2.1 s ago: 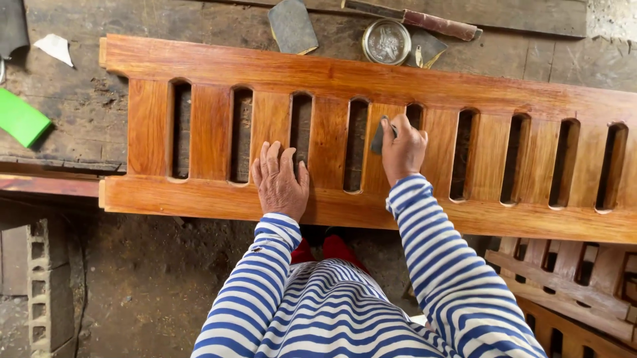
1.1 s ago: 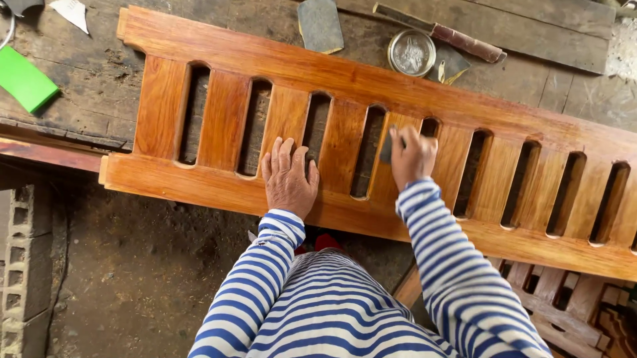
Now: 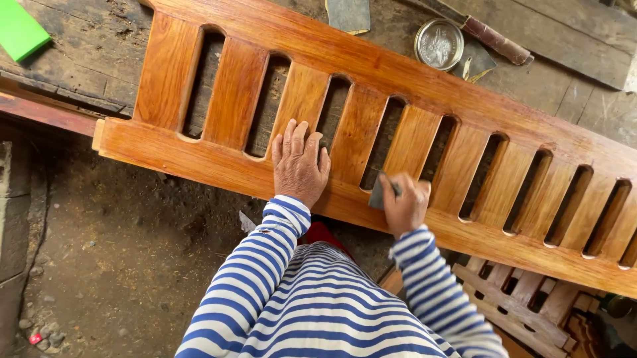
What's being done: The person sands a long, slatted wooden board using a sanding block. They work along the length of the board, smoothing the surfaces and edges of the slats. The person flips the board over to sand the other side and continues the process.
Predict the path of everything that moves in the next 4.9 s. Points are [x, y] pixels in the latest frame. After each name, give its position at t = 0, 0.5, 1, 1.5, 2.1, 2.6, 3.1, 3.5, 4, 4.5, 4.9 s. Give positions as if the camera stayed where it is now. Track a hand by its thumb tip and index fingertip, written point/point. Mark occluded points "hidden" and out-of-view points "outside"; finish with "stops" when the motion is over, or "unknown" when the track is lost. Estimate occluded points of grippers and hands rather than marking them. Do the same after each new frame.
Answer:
small folded gray sandpaper pad: [380, 193] [382, 184] [410, 124] [417, 141] [410, 147] [390, 198] [380, 192] [398, 132] [386, 170] [388, 187] [416, 141]
right hand: [378, 177]/[389, 189] [380, 170]/[391, 179] [412, 104]/[423, 114] [424, 126]/[431, 138] [419, 130]/[424, 143] [397, 182]/[400, 195] [385, 177]/[390, 190] [402, 115]/[412, 128] [390, 157]/[397, 163] [393, 173]/[398, 185] [425, 126]/[430, 138]

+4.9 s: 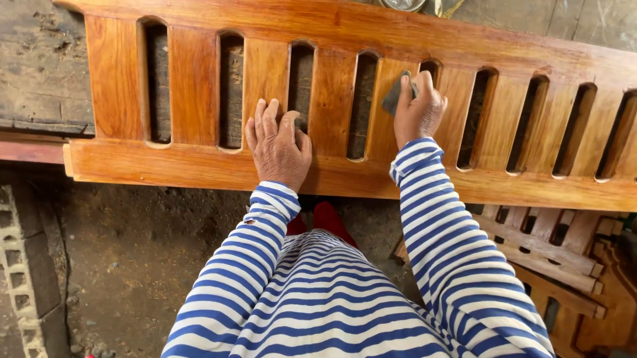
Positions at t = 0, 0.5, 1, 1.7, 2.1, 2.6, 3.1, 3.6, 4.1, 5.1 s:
small folded gray sandpaper pad: [395, 95] [369, 191] [401, 189] [410, 138] [396, 107] [396, 151] [413, 111] [414, 67] [397, 127] [391, 130]
left hand: [298, 133]/[296, 117] [340, 161]/[344, 145] [402, 213]/[413, 199] [406, 151]/[416, 133] [393, 130]/[407, 110] [400, 163]/[399, 152] [415, 128]/[415, 111] [413, 85]/[417, 69] [395, 144]/[400, 130] [396, 154]/[401, 136]
right hand: [401, 77]/[409, 89] [377, 176]/[377, 188] [412, 181]/[401, 192] [514, 141]/[526, 130] [491, 142]/[517, 118] [501, 138]/[526, 115] [499, 141]/[524, 117] [501, 135]/[522, 113] [502, 133]/[526, 112] [494, 135]/[518, 113]

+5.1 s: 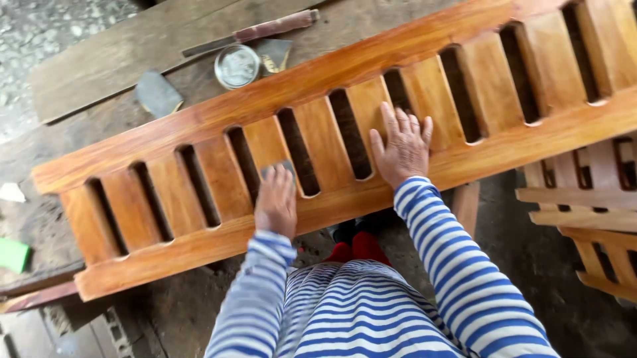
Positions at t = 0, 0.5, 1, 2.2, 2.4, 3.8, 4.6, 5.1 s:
small folded gray sandpaper pad: [279, 172] [264, 130] [272, 154] [270, 152] [259, 129] [178, 251] [156, 261] [214, 246]
left hand: [294, 188]/[291, 172] [279, 141]/[272, 128] [288, 166]/[284, 151] [283, 166]/[280, 152] [279, 139]/[271, 127] [198, 249]/[194, 244] [169, 266]/[180, 263] [225, 261]/[226, 252]
right hand: [374, 134]/[384, 105] [375, 133]/[385, 106] [375, 131]/[386, 105] [377, 132]/[386, 105] [379, 130]/[387, 104] [378, 133]/[383, 111] [363, 161]/[382, 134] [372, 159]/[378, 138]

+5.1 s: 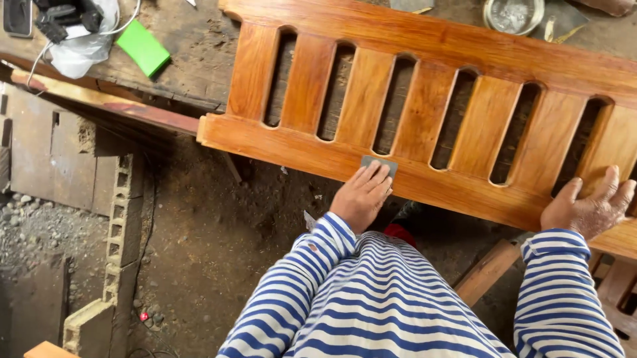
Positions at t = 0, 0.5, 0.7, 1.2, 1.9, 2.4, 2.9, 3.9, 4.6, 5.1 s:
small folded gray sandpaper pad: [378, 168] [274, 138] [371, 178] [372, 165] [347, 144] [443, 174] [413, 182] [413, 191] [320, 154] [299, 158]
left hand: [382, 189]/[388, 181] [291, 152]/[297, 146] [371, 194]/[373, 191] [376, 189]/[384, 180] [360, 168]/[363, 155] [438, 161]/[442, 161] [400, 159]/[407, 158] [320, 189]/[332, 185] [326, 267]/[328, 260] [323, 272]/[323, 265]
right hand: [580, 182]/[616, 168] [587, 178]/[607, 172] [587, 180]/[617, 171] [583, 182]/[619, 167] [575, 182]/[615, 169] [455, 205]/[471, 180] [416, 209]/[424, 180] [416, 203]/[400, 191] [327, 169]/[314, 161] [310, 167]/[293, 164]

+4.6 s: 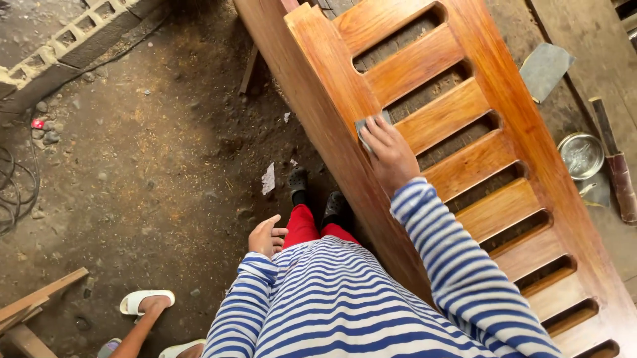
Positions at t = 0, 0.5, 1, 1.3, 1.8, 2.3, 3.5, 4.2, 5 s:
small folded gray sandpaper pad: [372, 130] [350, 118] [375, 154] [319, 48] [348, 118] [328, 76] [434, 254] [369, 129] [426, 223]
left hand: [276, 220]/[280, 217] [266, 222]/[270, 217] [253, 218]/[255, 212] [232, 210]/[235, 205] [225, 207]/[229, 203] [219, 205]/[222, 201] [254, 253]/[257, 248] [263, 224]/[265, 219] [310, 190]/[309, 185]
right hand: [364, 147]/[362, 132] [350, 134]/[342, 118] [368, 165]/[362, 151] [319, 63]/[312, 48] [342, 130]/[336, 117] [326, 95]/[319, 79] [426, 266]/[422, 251] [361, 146]/[360, 131] [409, 228]/[419, 221]

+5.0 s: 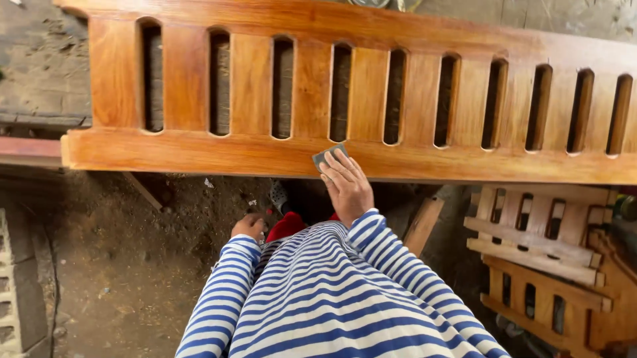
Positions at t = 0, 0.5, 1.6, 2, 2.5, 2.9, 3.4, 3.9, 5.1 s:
small folded gray sandpaper pad: [329, 158] [507, 168] [442, 185] [426, 141] [416, 83] [415, 135] [412, 140] [433, 116] [419, 124]
left hand: [262, 220]/[260, 216] [277, 215]/[272, 212] [451, 179]/[449, 164] [428, 144]/[435, 127] [415, 98]/[422, 76] [424, 146]/[426, 126] [421, 151]/[423, 131] [425, 130]/[441, 112] [418, 138]/[428, 118]
right hand: [325, 175]/[324, 164] [503, 171]/[495, 177] [449, 177]/[442, 182] [546, 118]/[537, 117] [528, 121]/[536, 111] [520, 123]/[530, 112] [520, 124]/[528, 115] [532, 121]/[530, 116] [535, 119]/[528, 117]

